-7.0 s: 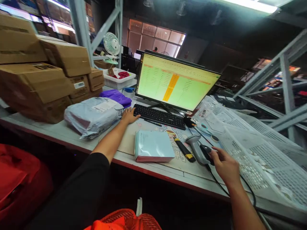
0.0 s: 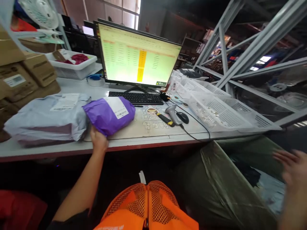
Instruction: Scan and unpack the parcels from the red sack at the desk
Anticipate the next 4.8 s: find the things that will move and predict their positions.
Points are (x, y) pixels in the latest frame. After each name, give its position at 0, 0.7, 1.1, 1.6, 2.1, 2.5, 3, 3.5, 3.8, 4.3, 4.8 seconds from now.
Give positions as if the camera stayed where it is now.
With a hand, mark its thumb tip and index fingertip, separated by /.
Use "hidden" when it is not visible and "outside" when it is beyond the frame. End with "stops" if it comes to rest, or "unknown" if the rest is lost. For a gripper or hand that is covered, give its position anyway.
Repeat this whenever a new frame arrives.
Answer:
grey barcode scanner: (173, 114) (170, 113) (170, 112) (167, 109) (158, 121) (171, 111) (172, 114) stops
purple plastic mailer: (109, 114) (125, 114) (126, 114) (125, 116) (125, 116) (123, 115) (121, 115) (121, 113) (116, 118) (119, 125) (123, 120)
black and yellow utility knife: (165, 119) (165, 119) (165, 119) (165, 119) (165, 119) (165, 119) (165, 119) (165, 119) (161, 120) (111, 120) (157, 114)
left hand: (98, 122)/(100, 120) (104, 119)/(110, 119) (106, 120)/(110, 119) (107, 121)/(110, 120) (108, 122)/(111, 119) unknown
right hand: (262, 128)/(248, 121) (170, 111)/(175, 111) (164, 114)/(169, 114) (165, 114)/(164, 110) (163, 128)/(163, 128) (168, 114)/(172, 114) (154, 104)/(153, 101) (151, 110)/(151, 105) (162, 120)/(159, 116) (113, 115)/(107, 117) (161, 117)/(156, 113)

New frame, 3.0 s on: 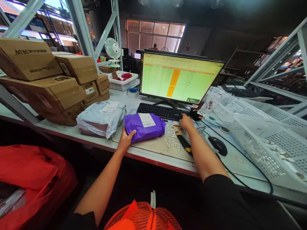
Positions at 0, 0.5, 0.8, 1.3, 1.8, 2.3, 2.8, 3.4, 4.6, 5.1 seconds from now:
purple plastic mailer: (145, 126) (145, 124) (140, 128) (141, 135) (146, 131) (148, 137) (140, 153) (152, 162) (168, 222) hidden
black and yellow utility knife: (185, 143) (185, 143) (185, 142) (135, 129) (181, 134) (185, 145) stops
pale blue product pouch: hidden hidden hidden hidden hidden hidden (141, 146) (131, 177) (148, 216) (122, 152)
left hand: (135, 130)/(130, 124) (135, 131)/(125, 120) (135, 145)/(144, 141) (134, 147)/(141, 143) (140, 139)/(144, 136) (148, 138)/(147, 138) (142, 169)/(139, 177) (132, 188)/(131, 167) (136, 218)/(145, 203) (113, 156)/(112, 152)
right hand: (180, 122)/(180, 118) (176, 128)/(176, 122) (187, 142)/(184, 136) (138, 124)/(133, 125) (185, 138)/(181, 132) (146, 127)/(144, 121) (141, 127)/(144, 118) (153, 171)/(161, 154) (168, 200)/(178, 218) unknown

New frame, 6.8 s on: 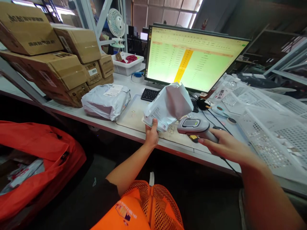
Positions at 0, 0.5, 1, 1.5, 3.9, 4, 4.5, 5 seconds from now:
grey barcode scanner: (197, 128) (203, 125) (205, 131) (205, 131) (205, 131) (205, 131) (203, 125) (221, 106)
pale blue product pouch: (168, 106) (148, 111) (149, 113) (149, 114) hidden hidden hidden hidden
grey plastic mailer: (106, 101) (106, 101) (106, 101) (106, 101) (111, 101) (110, 101) (119, 111) (157, 130)
black computer mouse: (218, 130) (218, 130) (221, 131) (221, 132) (224, 135) stops
left hand: (154, 116)/(149, 112) (138, 113)/(135, 111) (139, 115)/(137, 114) (140, 115)/(137, 115) (108, 109)/(99, 99) (107, 110)/(100, 99) (102, 108)/(105, 108) (150, 147)/(153, 129)
right hand: (196, 139)/(198, 139) (204, 130)/(208, 124) (218, 131)/(219, 126) (216, 132)/(220, 128) (244, 150)/(245, 144) (223, 138)/(226, 136) (198, 129)/(204, 130) (213, 118)/(225, 120)

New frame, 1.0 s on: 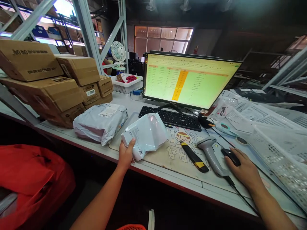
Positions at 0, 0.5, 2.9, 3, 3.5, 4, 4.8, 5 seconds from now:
grey barcode scanner: (212, 155) (212, 155) (212, 155) (212, 155) (208, 149) (228, 137) (208, 143) (211, 153)
grey plastic mailer: (100, 123) (100, 123) (105, 122) (104, 121) (109, 136) (151, 160) (150, 159) (151, 156)
black computer mouse: (231, 157) (231, 157) (236, 163) stops
left hand: (134, 137)/(133, 135) (135, 138)/(133, 136) (100, 130)/(92, 119) (99, 131)/(93, 119) (89, 134)/(95, 132) (142, 188)/(148, 158) (133, 209)/(149, 163) (133, 201)/(148, 167)
right hand: (227, 156)/(227, 148) (225, 156)/(229, 151) (268, 189)/(266, 178) (236, 168)/(239, 164) (203, 153)/(210, 154) (219, 145)/(234, 147) (203, 145)/(206, 145) (207, 152)/(213, 151)

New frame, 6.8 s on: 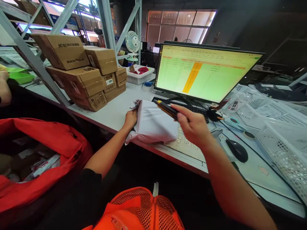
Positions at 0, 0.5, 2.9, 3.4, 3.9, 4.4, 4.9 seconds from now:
black and yellow utility knife: (168, 109) (198, 142) (198, 147) (198, 147) (198, 147) (198, 147) hidden
brown beauty cardboard box: hidden hidden (166, 174) (161, 126) (165, 124) (171, 122) (166, 126)
left hand: (135, 110)/(139, 115) (136, 114)/(138, 120) (139, 154)/(150, 144) (147, 113)/(151, 121) (147, 106)/(144, 112) (164, 125)/(165, 120) (158, 130)/(165, 123)
right hand: (180, 115)/(172, 107) (205, 145)/(197, 137) unknown

